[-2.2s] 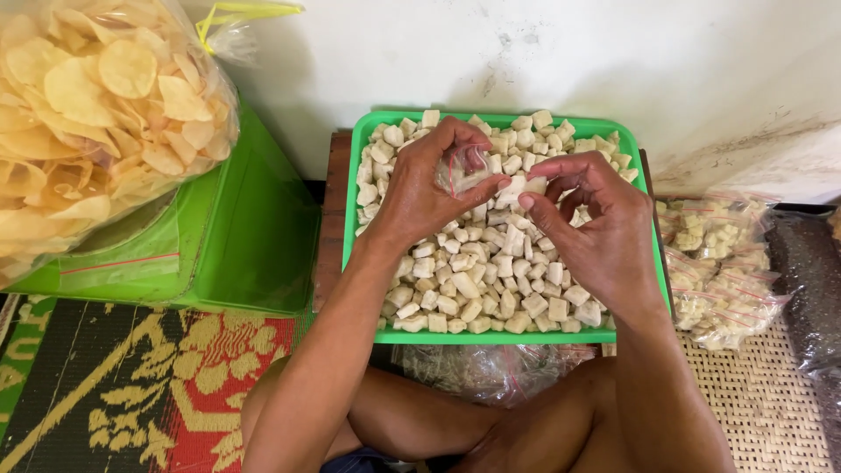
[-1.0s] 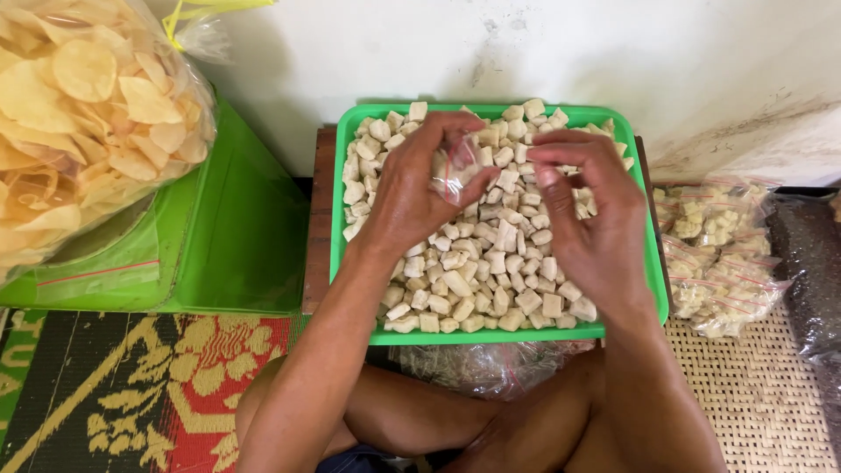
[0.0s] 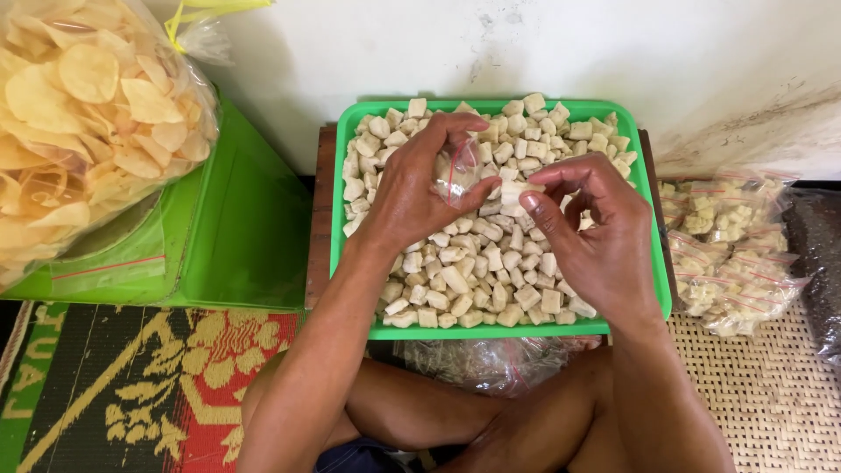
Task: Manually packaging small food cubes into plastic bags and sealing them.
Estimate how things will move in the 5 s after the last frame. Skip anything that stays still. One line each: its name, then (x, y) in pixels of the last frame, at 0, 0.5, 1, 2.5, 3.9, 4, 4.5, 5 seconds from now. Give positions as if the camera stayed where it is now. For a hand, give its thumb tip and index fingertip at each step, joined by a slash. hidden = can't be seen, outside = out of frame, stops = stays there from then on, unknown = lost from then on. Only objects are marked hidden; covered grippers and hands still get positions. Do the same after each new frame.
small clear zip bag with red stripe: (457, 172) (470, 185) (477, 181) (468, 155) (482, 182) stops
pale food cube: hidden hidden hidden hidden (520, 196) (522, 190) (521, 188) (536, 187)
left hand: (494, 184)/(482, 126) (501, 199)/(507, 136) (502, 207)/(510, 132) (475, 183)/(468, 139) (498, 194)/(496, 147) (496, 196)/(496, 147) (491, 205)/(496, 145) (487, 201)/(489, 145)
right hand: (525, 192)/(534, 183) (480, 191)/(487, 193) (497, 193)/(486, 191) (491, 235)/(499, 217) (546, 192)/(545, 188) (545, 190)/(545, 184) (545, 190)/(547, 181) (555, 187)/(552, 174)

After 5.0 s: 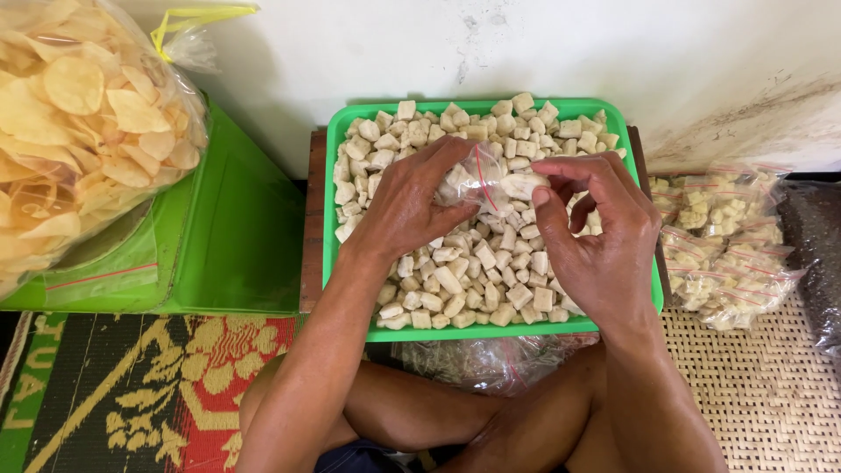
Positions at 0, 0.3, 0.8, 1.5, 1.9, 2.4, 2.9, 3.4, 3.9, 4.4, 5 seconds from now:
small clear zip bag with red stripe: (472, 181) (473, 185) (474, 188) (488, 180) (487, 188) (483, 187) (486, 189) (487, 179) (482, 185) (483, 187) (465, 193)
pale food cube: (523, 185) (511, 188) (497, 190) hidden hidden hidden hidden hidden hidden hidden hidden
left hand: (478, 201)/(478, 145) (477, 208)/(483, 152) (480, 208)/(488, 162) (490, 198)/(491, 155) (479, 171)/(478, 179) (499, 217)/(494, 153) (498, 200)/(503, 169) (487, 180)/(493, 157) (504, 214)/(500, 154) (502, 213)/(503, 166) (484, 216)/(494, 186)
right hand: (542, 185)/(539, 173) (533, 187)/(530, 176) (511, 195)/(514, 183) (526, 184)/(517, 173) (511, 190)/(509, 182) (522, 186)/(522, 179) (512, 188)/(517, 181) (507, 192)/(520, 189) (525, 183)/(523, 187) (531, 180)/(521, 179) (506, 205)/(475, 201)

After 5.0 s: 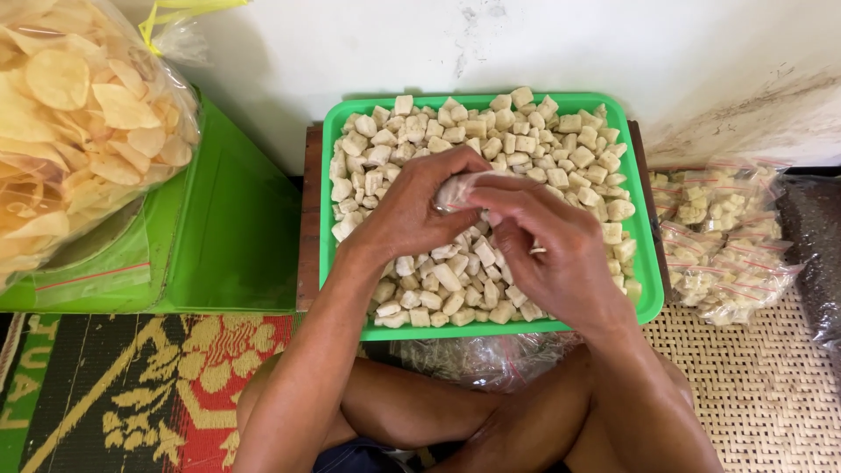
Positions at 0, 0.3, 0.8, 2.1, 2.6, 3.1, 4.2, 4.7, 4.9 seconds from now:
small clear zip bag with red stripe: (463, 191) (443, 168) (440, 178) (452, 201) (449, 200) (481, 195) (464, 191) (454, 180) (446, 169)
pale food cube: hidden hidden (495, 205) (463, 198) (445, 199) hidden hidden hidden hidden
left hand: (482, 213)/(492, 183) (475, 171)/(460, 167) (478, 175)/(451, 180) (489, 214)/(465, 202) (472, 210)/(466, 195) (480, 186)/(490, 167) (490, 208)/(503, 167) (482, 190)/(480, 163) (481, 181)/(478, 141)
right hand: (505, 202)/(473, 198) (543, 187)/(536, 178) (504, 218)/(501, 204) (474, 207)/(480, 193) (460, 216)/(460, 189) (505, 187)/(494, 169) (499, 194)/(485, 178) (594, 172)/(589, 162) (575, 203)/(581, 179)

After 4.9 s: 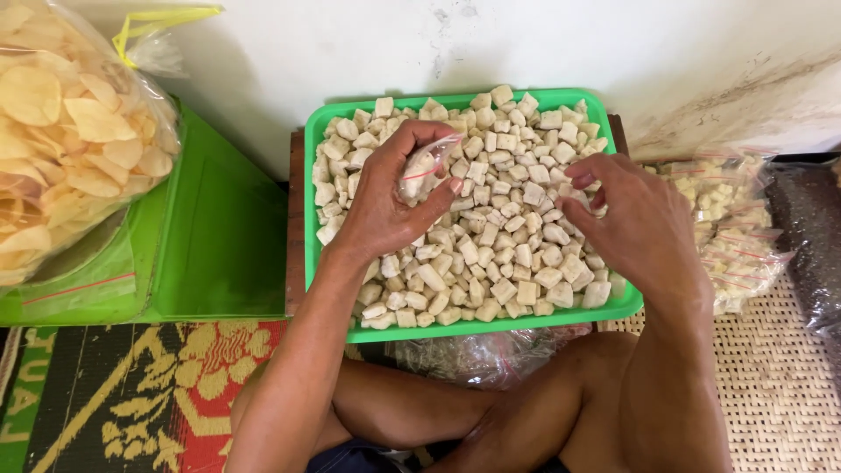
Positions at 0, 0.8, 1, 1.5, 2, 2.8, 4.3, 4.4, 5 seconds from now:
small clear zip bag with red stripe: (426, 169) (437, 194) (441, 198) (440, 199) (439, 199) (455, 187) (409, 172) (412, 172) (431, 187)
pale food cube: hidden (485, 192) (468, 191) (456, 200) hidden hidden hidden hidden hidden
pale food cube: hidden hidden hidden hidden hidden hidden (468, 248) (469, 248) (490, 187)
left hand: (461, 180)/(456, 141) (475, 207)/(465, 185) (481, 213)/(471, 188) (474, 216)/(466, 195) (469, 217)/(466, 195) (484, 216)/(477, 178) (456, 169)/(445, 156) (459, 170)/(449, 162) (474, 192)/(470, 183)
right hand: (559, 199)/(565, 175) (493, 198)/(496, 181) (477, 200)/(481, 184) (463, 210)/(465, 197) (472, 208)/(454, 193) (490, 186)/(485, 175) (465, 257)/(472, 247) (467, 256)/(471, 246) (491, 197)/(502, 179)

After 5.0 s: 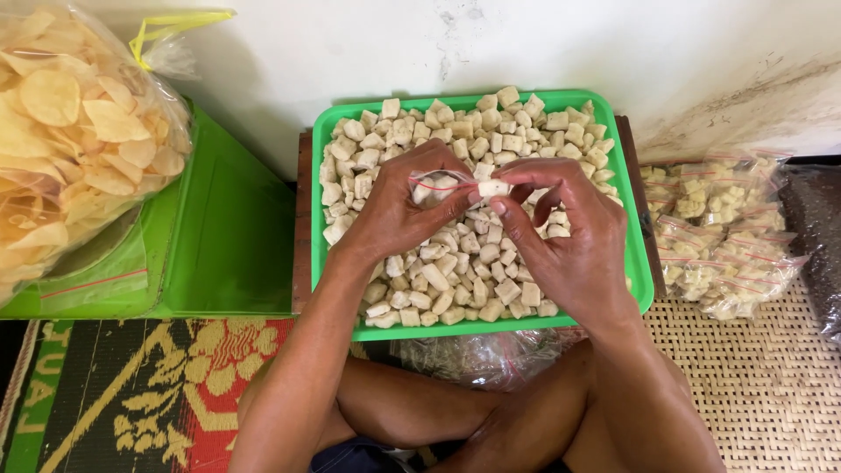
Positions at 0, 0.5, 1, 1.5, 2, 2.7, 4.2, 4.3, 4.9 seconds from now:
small clear zip bag with red stripe: (436, 188) (444, 196) (448, 201) (447, 205) (465, 204) (448, 206) (458, 198) (457, 190) (405, 163)
pale food cube: (494, 188) (474, 189) (462, 195) (454, 203) hidden hidden hidden hidden hidden
left hand: (479, 193)/(475, 183) (484, 206)/(470, 192) (480, 211)/(468, 200) (487, 212)/(465, 201) (490, 228)/(492, 177) (474, 224)/(465, 175) (495, 229)/(479, 172) (496, 228)/(479, 169) (450, 167)/(430, 134)
right hand: (496, 197)/(506, 179) (480, 199)/(484, 182) (469, 201)/(475, 187) (446, 224)/(452, 191) (490, 204)/(488, 182) (472, 208)/(466, 200) (462, 189)/(468, 198) (466, 182)/(473, 189) (473, 242)/(456, 225)

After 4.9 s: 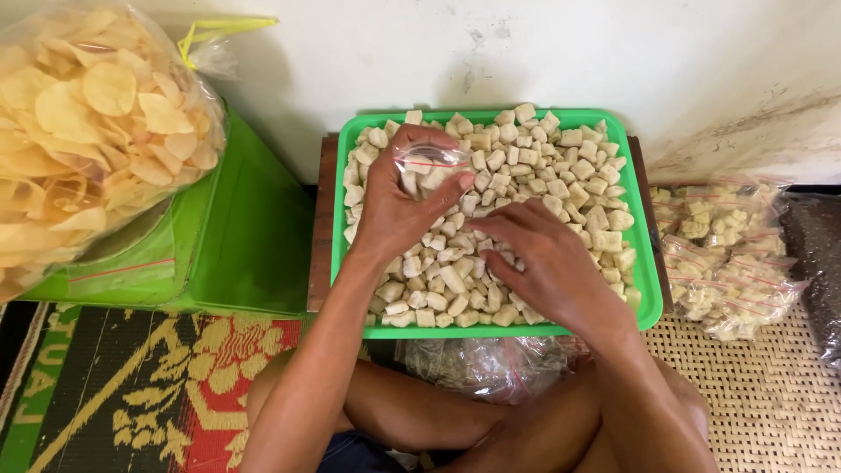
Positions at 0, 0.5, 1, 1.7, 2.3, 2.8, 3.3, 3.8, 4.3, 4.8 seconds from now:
small clear zip bag with red stripe: (428, 169) (428, 190) (454, 223) (503, 205) (484, 213) (479, 209) (496, 222) (469, 195) (483, 235) (499, 244)
left hand: (472, 175)/(454, 143) (450, 167)/(454, 153) (447, 165)/(503, 176) (488, 230)/(490, 193) (474, 184)/(475, 179) (470, 180)/(463, 165) (489, 203)/(487, 194) (449, 168)/(445, 165) (487, 214)/(477, 193) (498, 228)/(486, 199)
right hand: (488, 249)/(472, 232) (465, 250)/(461, 243) (476, 216)/(478, 203) (542, 185)/(541, 191) (507, 204)/(516, 181) (491, 218)/(499, 181) (513, 196)/(508, 196) (487, 221)/(494, 226) (491, 232)/(492, 208) (511, 229)/(507, 222)

